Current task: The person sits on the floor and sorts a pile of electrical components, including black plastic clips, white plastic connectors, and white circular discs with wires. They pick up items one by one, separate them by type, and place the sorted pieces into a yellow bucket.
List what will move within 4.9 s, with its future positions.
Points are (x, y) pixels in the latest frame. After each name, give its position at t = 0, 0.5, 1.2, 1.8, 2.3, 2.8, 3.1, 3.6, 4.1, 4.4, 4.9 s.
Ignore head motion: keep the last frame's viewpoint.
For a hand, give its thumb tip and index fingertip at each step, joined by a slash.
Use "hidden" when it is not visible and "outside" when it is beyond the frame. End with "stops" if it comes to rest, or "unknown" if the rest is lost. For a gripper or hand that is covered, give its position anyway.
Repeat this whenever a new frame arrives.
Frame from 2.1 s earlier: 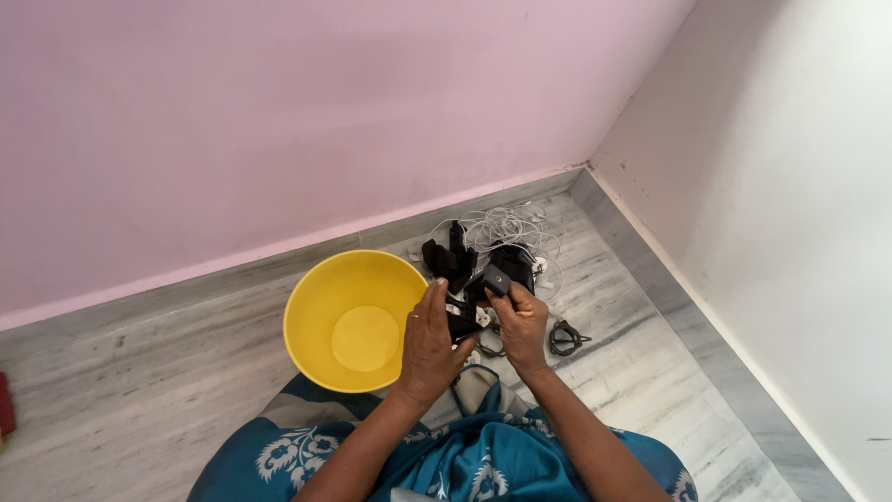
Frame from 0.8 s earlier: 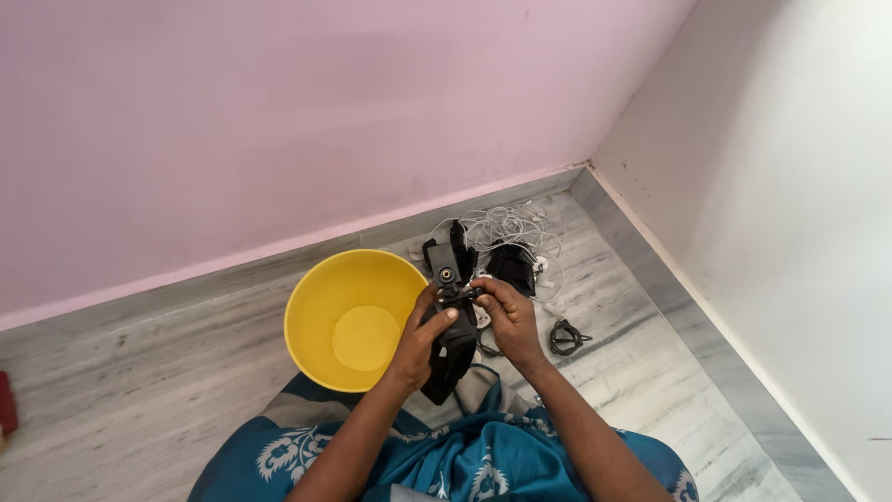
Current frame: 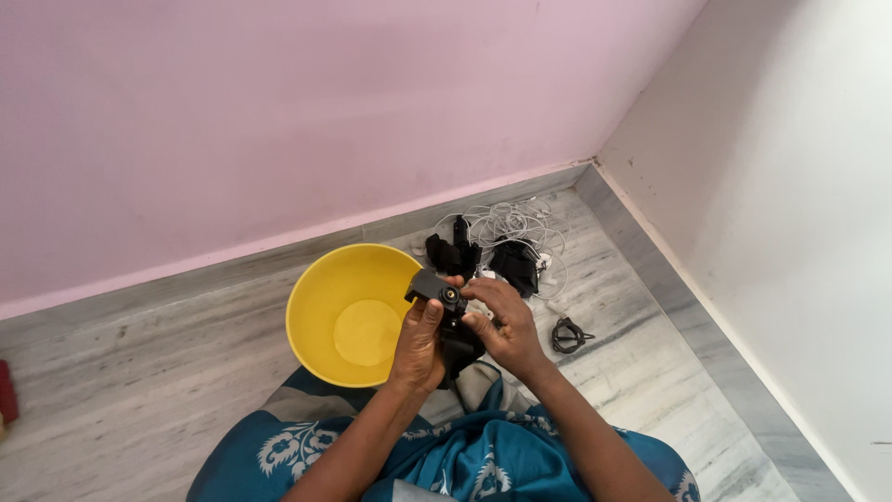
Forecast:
black phone mount with straps: (452, 317) (461, 312) (478, 313) (477, 317) (469, 332) (463, 338) (461, 341) (482, 312) (484, 317) (474, 308) (480, 316)
left hand: (435, 303)/(446, 283) (454, 314)/(459, 292) (477, 331)/(461, 295) (473, 327)/(456, 298) (469, 331)/(453, 302) (457, 339)/(448, 311) (456, 338)/(446, 308) (454, 307)/(440, 270) (483, 326)/(469, 287) (477, 324)/(469, 301) (479, 335)/(477, 312)
right hand: (463, 317)/(466, 293) (474, 312)/(468, 305) (487, 313)/(488, 296) (480, 311)/(484, 303) (480, 328)/(477, 308) (469, 334)/(474, 324) (468, 328)/(472, 325) (512, 284)/(490, 277) (496, 293)/(478, 281) (504, 291)/(488, 277) (498, 295)/(489, 285)

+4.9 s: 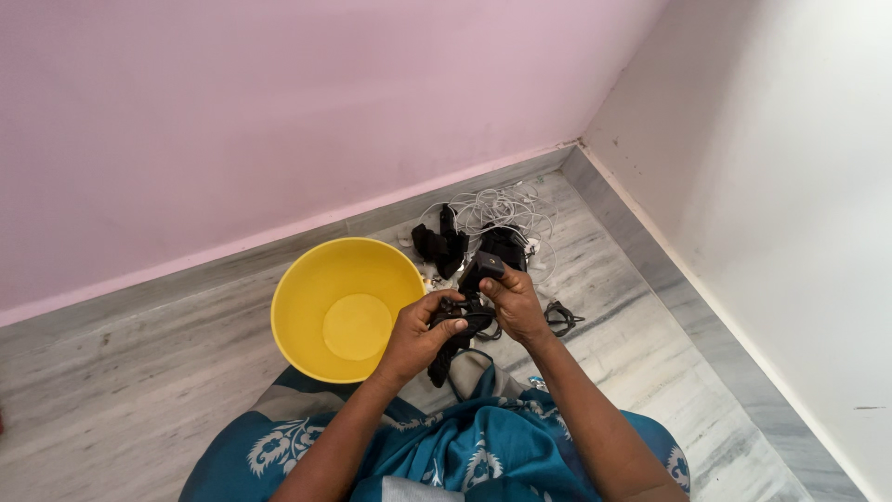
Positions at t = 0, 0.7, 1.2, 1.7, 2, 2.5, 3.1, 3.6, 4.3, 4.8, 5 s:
black phone mount with straps: (466, 304) (458, 300) (463, 316) (459, 321) (456, 313) (440, 308) (448, 324) (445, 334) (447, 321) (449, 309) (423, 303)
left hand: (465, 323)/(463, 300) (464, 330)/(453, 284) (451, 340)/(452, 294) (452, 348)/(454, 307) (451, 339)/(450, 295) (427, 293)/(441, 266) (423, 302)/(463, 286) (421, 307)/(461, 304) (437, 284)/(455, 312) (461, 310)/(456, 294) (430, 287)/(424, 270)
right hand: (484, 283)/(475, 273) (502, 269)/(484, 250) (483, 321)/(471, 303) (481, 326)/(467, 307) (503, 314)/(486, 264) (502, 284)/(493, 254) (490, 293)/(478, 258) (490, 308)/(475, 278) (491, 277)/(478, 269) (476, 280)/(469, 267) (497, 274)/(491, 251)

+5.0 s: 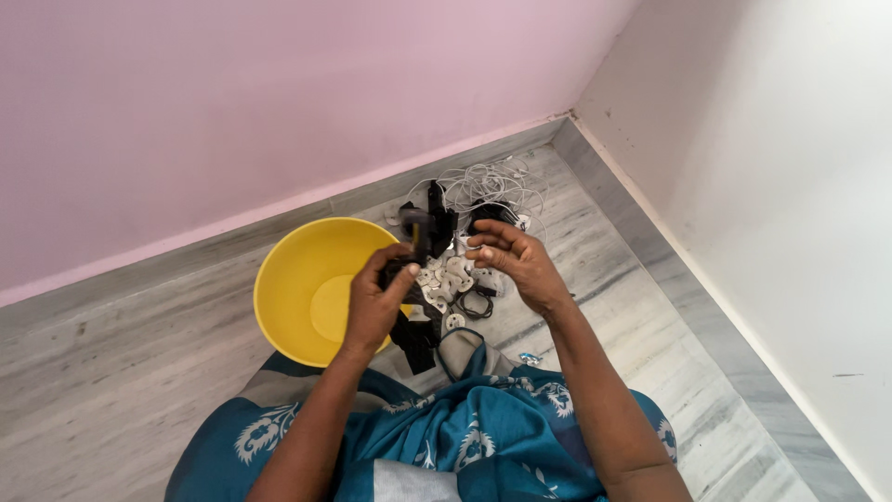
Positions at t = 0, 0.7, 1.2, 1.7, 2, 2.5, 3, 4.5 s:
black phone mount with straps: (410, 286) (338, 267) (319, 308) (305, 319) (320, 317) stops
black phone mount with straps: (491, 216) (491, 216) (500, 219) (506, 230) (494, 265) (447, 403) (450, 429) (433, 310)
left hand: (417, 269)/(411, 251) (343, 277)/(330, 264) (361, 308)/(347, 295) (376, 291)/(361, 271) (422, 290)/(417, 265) (450, 350)/(443, 295) (458, 328)/(477, 328) (440, 313)/(431, 283)
right hand: (487, 253)/(480, 229) (508, 261)/(505, 246) (495, 254)/(492, 244) (532, 223)/(535, 218) (542, 228)/(533, 234) (543, 281)/(531, 282) (498, 282)/(484, 282) (452, 304)/(454, 287)

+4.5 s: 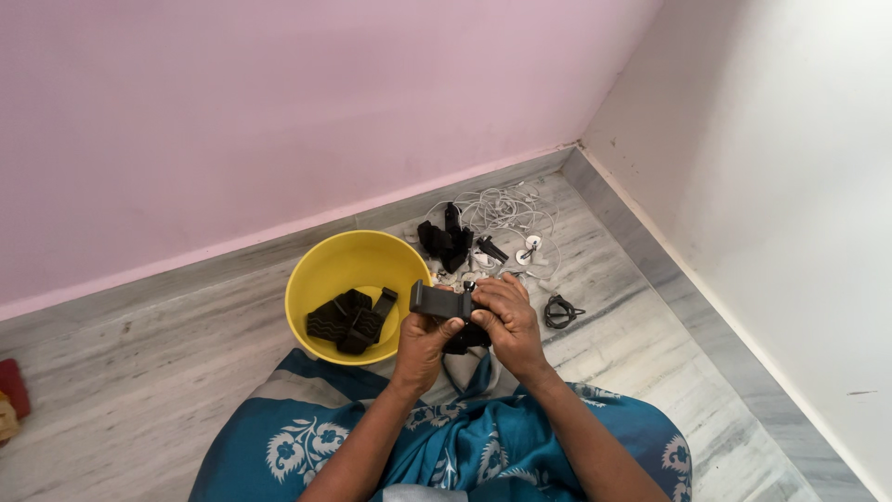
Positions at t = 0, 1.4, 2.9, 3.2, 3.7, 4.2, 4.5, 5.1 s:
black phone mount with straps: (459, 315) (337, 297) (351, 318) stops
black phone mount with straps and top knob: (446, 238) (446, 238) (446, 238) (438, 229) (487, 257) (510, 294) (484, 342) (466, 327)
left hand: (461, 322)/(452, 294) (287, 266)/(287, 247) (357, 274)/(338, 258) (368, 276)/(354, 259) (409, 286)/(407, 268) (454, 306)/(467, 307) (452, 303)/(487, 319) (448, 300)/(480, 296)
right hand: (472, 314)/(474, 298) (455, 364)/(447, 338) (431, 271)/(431, 253) (437, 255)/(442, 245) (517, 239)/(497, 233) (559, 263)/(532, 260) (519, 316)/(501, 328) (495, 311)/(489, 308)

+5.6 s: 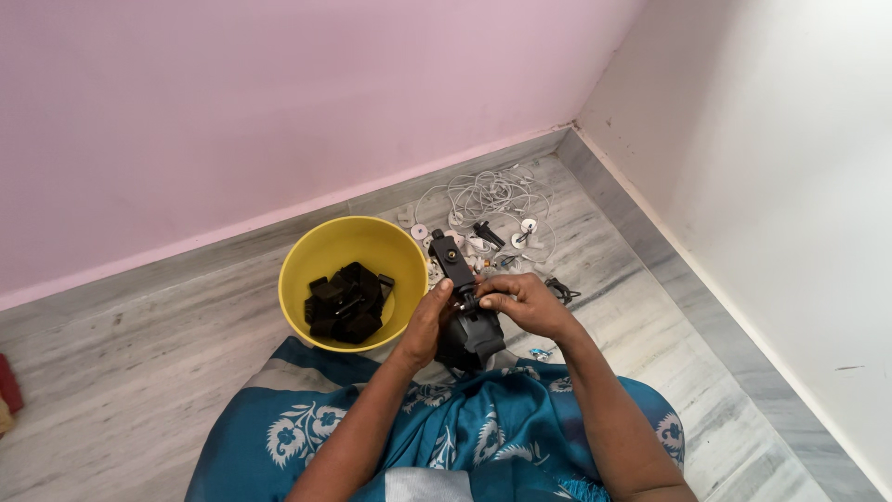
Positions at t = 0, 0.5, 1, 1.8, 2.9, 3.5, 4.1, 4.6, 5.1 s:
black phone mount with straps and top knob: (466, 307) (465, 286) (466, 297) (478, 310) (467, 318) (460, 320) (461, 319) (351, 268) (352, 285)
left hand: (448, 281)/(474, 277) (467, 298)/(468, 279) (459, 291)/(462, 277) (471, 323)/(480, 296) (468, 321)/(470, 320) (455, 299)/(468, 317) (454, 295)/(467, 285) (338, 251)/(318, 224) (359, 270)/(336, 245)
right hand: (481, 302)/(476, 295) (477, 291)/(478, 283) (492, 292)/(480, 272) (505, 273)/(485, 265) (516, 277)/(508, 266) (514, 273)/(499, 245) (507, 258)/(502, 244) (498, 299)/(496, 285) (461, 331)/(450, 317)

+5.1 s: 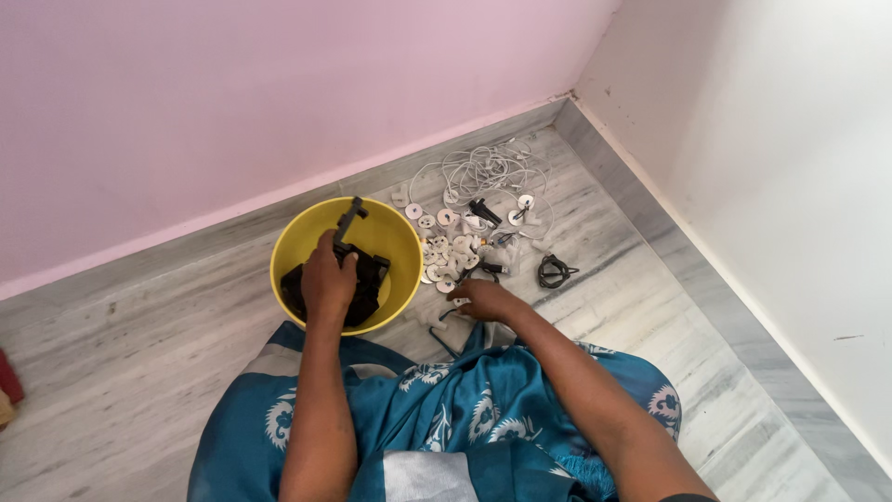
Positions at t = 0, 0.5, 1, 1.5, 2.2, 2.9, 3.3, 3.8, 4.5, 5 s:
black phone mount with straps and top knob: (347, 269) (346, 273) (335, 282) stops
small white plastic connector: hidden hidden hidden hidden hidden (447, 300) (445, 294) (442, 292) (428, 275) (321, 260)
white plastic connector pieces: hidden hidden hidden hidden hidden (484, 247) (474, 284) (467, 283) (468, 266) (466, 271)
left hand: (354, 254)/(330, 229) (369, 281)/(353, 263) (442, 282)/(446, 269) (436, 314)/(436, 309) (437, 321)/(446, 307) (441, 273)/(451, 282) (436, 278)/(453, 271) (447, 286)/(446, 274) (424, 266)/(433, 260) (331, 242)/(311, 230)
right hand: (460, 313)/(448, 300) (454, 314)/(430, 302) (479, 261)/(484, 244) (461, 273)/(452, 252) (467, 280)/(470, 256) (483, 259)/(478, 239) (480, 293)/(460, 277) (463, 290)/(449, 273) (468, 267)/(466, 255) (468, 265)/(465, 252)

